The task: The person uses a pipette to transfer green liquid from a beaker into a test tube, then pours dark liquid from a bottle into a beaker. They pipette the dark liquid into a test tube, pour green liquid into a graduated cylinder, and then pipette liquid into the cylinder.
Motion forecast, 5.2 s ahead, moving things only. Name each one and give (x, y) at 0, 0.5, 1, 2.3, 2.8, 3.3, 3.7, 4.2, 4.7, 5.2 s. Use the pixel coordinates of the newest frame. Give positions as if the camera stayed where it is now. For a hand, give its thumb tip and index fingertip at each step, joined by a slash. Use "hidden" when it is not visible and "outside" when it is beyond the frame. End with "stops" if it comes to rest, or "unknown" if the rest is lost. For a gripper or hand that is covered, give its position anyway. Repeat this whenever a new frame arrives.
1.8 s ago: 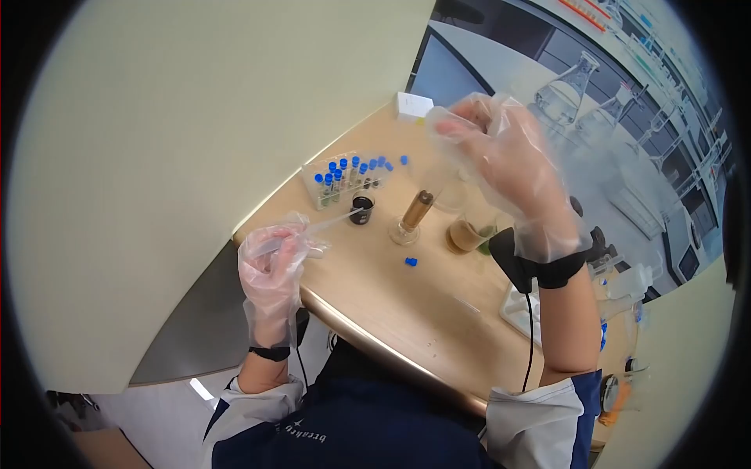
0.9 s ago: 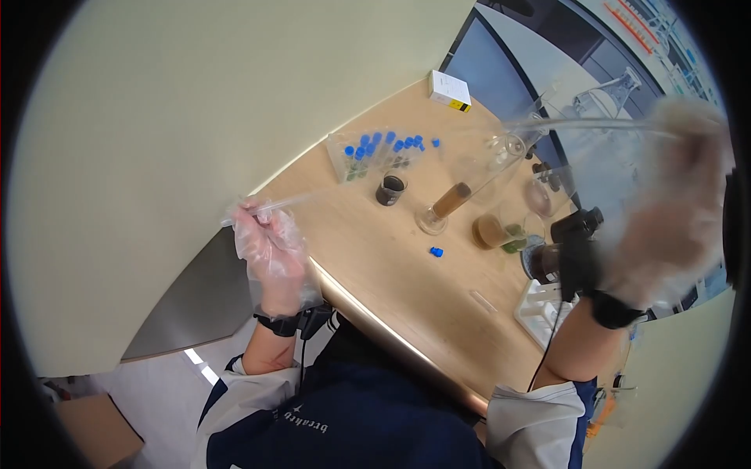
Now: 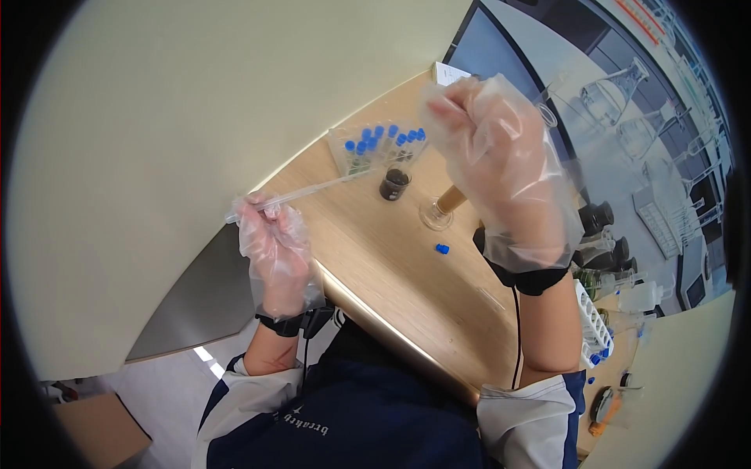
clear plastic pipette: (300, 193) (301, 194) (305, 195) (377, 247) (379, 244) (383, 247) (381, 257) (509, 351) (544, 356) (630, 340)
glass stirring rod: (420, 152) (423, 152) (447, 198) (529, 302) (555, 317) (511, 334) (516, 292) (513, 300) stops
small beaker of dark liquid: (394, 183) (395, 186) (413, 217) (461, 304) stops
left hand: (243, 212)/(258, 203) (241, 213)/(259, 205) (240, 217)/(258, 208) (319, 245)/(338, 246) (319, 251)/(341, 248) (321, 258)/(347, 257) (330, 260)/(347, 268) (486, 389)/(507, 374) (518, 390)/(542, 371) (482, 333)/(501, 313)
right hand: (437, 105)/(458, 115) (439, 89)/(483, 112) (471, 144)/(499, 158) (595, 311)/(581, 285) (641, 348)/(633, 340) (514, 369)/(514, 353) (516, 344)/(518, 330) (539, 380)/(550, 360) (556, 399)/(566, 390) (656, 341)/(655, 334)

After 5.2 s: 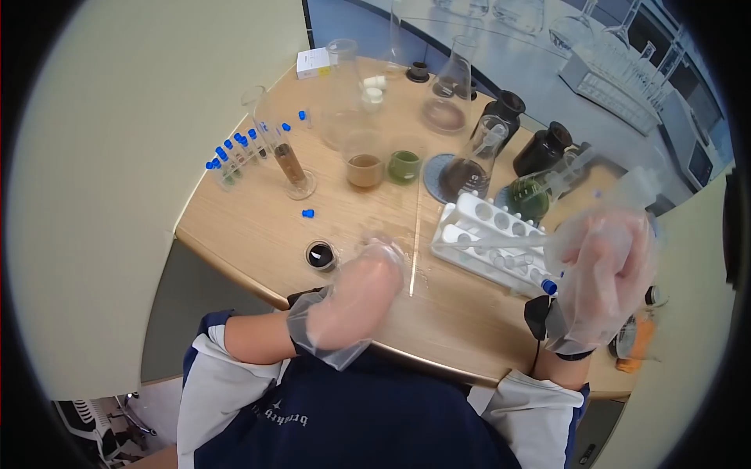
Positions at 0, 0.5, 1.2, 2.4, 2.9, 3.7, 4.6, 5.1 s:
clear plastic pipette: (534, 242) (512, 245) (303, 234) (310, 232) (315, 225) (347, 213) (338, 224) (351, 228)
small clear test tube: (383, 243) (342, 243) (281, 242) (296, 250) (298, 250) (298, 242) stops
left hand: (371, 280)/(388, 254) (305, 295)/(305, 279) (279, 255)/(279, 241) (291, 263)/(293, 251) (293, 266)/(288, 249) (284, 261)/(283, 236) (287, 259)/(283, 236) (289, 260)/(291, 242)
right hand: (594, 232)/(595, 221) (617, 223)/(591, 218) (310, 232)/(315, 224) (311, 227)/(320, 221) (323, 201)/(338, 201) (360, 172)/(366, 171) (347, 199)/(364, 203) (360, 197)/(390, 211)

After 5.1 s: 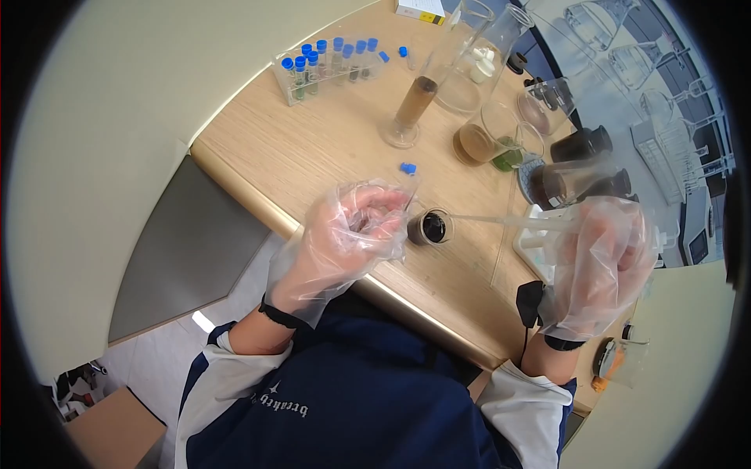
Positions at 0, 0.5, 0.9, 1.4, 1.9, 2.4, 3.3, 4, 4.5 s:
clear plastic pipette: (546, 225) (548, 232) (567, 242) (612, 179) (628, 152) (632, 167) (638, 193) hidden hidden
small clear test tube: (407, 202) (408, 201) (408, 199) (422, 218) (432, 217) (430, 220) (431, 220) (428, 215) (418, 203)
left hand: (395, 226)/(396, 202) (399, 226)/(399, 202) (399, 222)/(392, 196) (421, 233)/(411, 220) (435, 236)/(427, 224) (429, 240)/(421, 224) (431, 237)/(423, 223) (418, 222)/(414, 211) (415, 211)/(407, 202)
right hand: (599, 211)/(588, 225) (591, 221)/(583, 227) (630, 247)/(630, 241) (685, 154)/(680, 157) (638, 129)/(637, 141) (699, 161)/(698, 170) (652, 181)/(651, 185) (638, 176)/(641, 183) (646, 178)/(646, 194)

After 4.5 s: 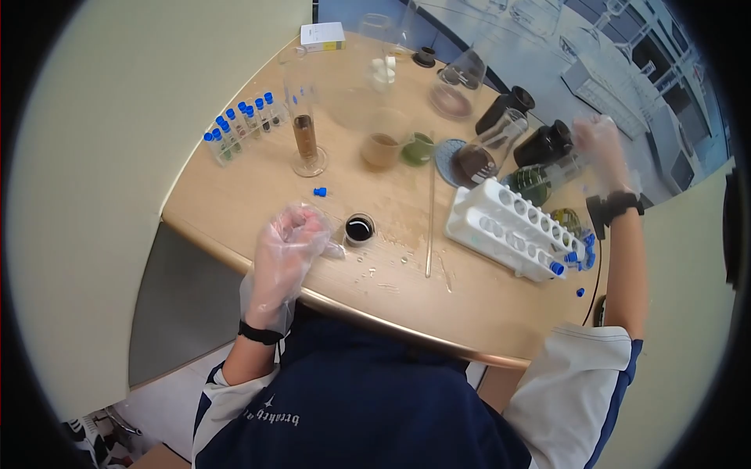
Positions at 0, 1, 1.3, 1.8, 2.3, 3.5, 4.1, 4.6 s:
clear plastic pipette: hidden (611, 117) (449, 185) (418, 199) (420, 200) (568, 141) (640, 180) hidden
right hand: (577, 119)/(585, 135) (663, 106)/(648, 103) (489, 165)/(485, 158) (447, 192)/(454, 178) (457, 184)/(465, 172) (629, 127)/(622, 135) (679, 174)/(669, 176) (594, 154)/(596, 145)

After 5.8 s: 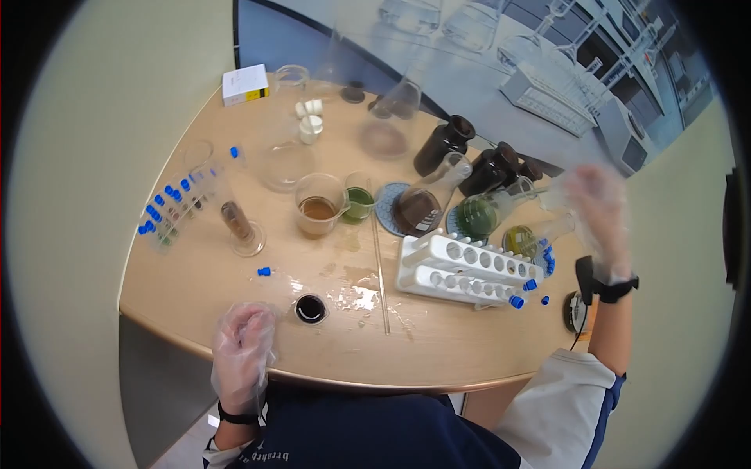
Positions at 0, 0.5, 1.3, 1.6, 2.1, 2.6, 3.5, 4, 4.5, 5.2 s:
clear plastic pipette: (557, 211) (474, 289) (369, 306) (400, 297) (546, 191) (556, 189) (570, 187) (540, 204) (499, 237) (334, 338)
small clear test tube: hidden (264, 308) (260, 308) (263, 309) hidden hidden hidden hidden hidden (271, 321)
left hand: (266, 323)/(261, 312) (259, 316)/(261, 310) (257, 316)/(260, 314) (260, 319)/(260, 311) (273, 321)/(262, 304) (267, 311)/(261, 303) (266, 318)/(263, 306) (270, 317)/(269, 308) (274, 321)/(271, 317) (290, 327)/(293, 317)
right hand: (572, 184)/(577, 179) (555, 309)/(557, 270) (402, 297)/(421, 278) (448, 282)/(450, 266) (637, 272)/(636, 251) (569, 283)/(570, 267) (589, 197)/(586, 178) (564, 205)/(565, 183) (579, 375)/(561, 360) (378, 331)/(349, 306)

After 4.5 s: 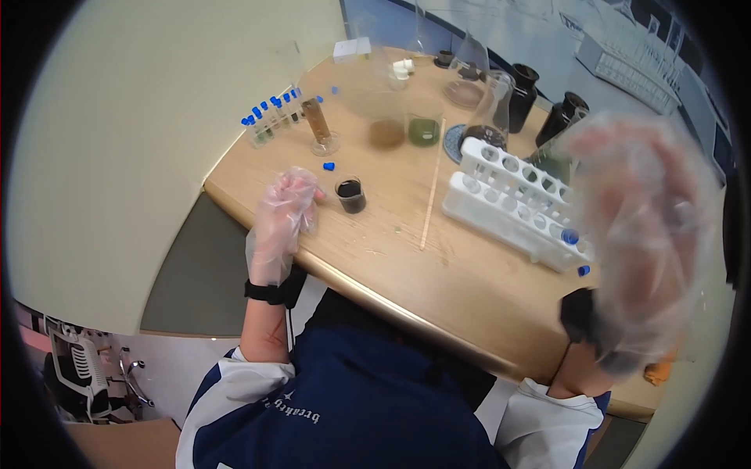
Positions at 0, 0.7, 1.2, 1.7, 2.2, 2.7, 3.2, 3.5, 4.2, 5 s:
clear plastic pipette: (520, 111) (312, 115) (316, 131) (315, 124) (330, 125) (329, 132) (336, 128) (322, 127) (335, 98) (324, 116)
small clear test tube: hidden (309, 187) (312, 192) (311, 191) (310, 182) (315, 177) (312, 171) (319, 177) (320, 187) (322, 191)
left hand: (311, 186)/(311, 185) (320, 191)/(329, 189) (323, 196)/(329, 192) (323, 195)/(327, 193) (315, 195)/(321, 189) (309, 190)/(318, 179) (308, 190)/(314, 179) (315, 197)/(316, 186) (317, 198)/(320, 191) (313, 205)/(320, 195)
right hand: (603, 189)/(565, 168) (315, 60)/(344, 117) (318, 125)/(334, 126) (307, 124)/(321, 118) (323, 121)/(335, 126) (327, 136)/(336, 129) (333, 135)/(336, 127) (323, 117)/(329, 112) (353, 39)/(368, 28) (336, 66)/(355, 58)

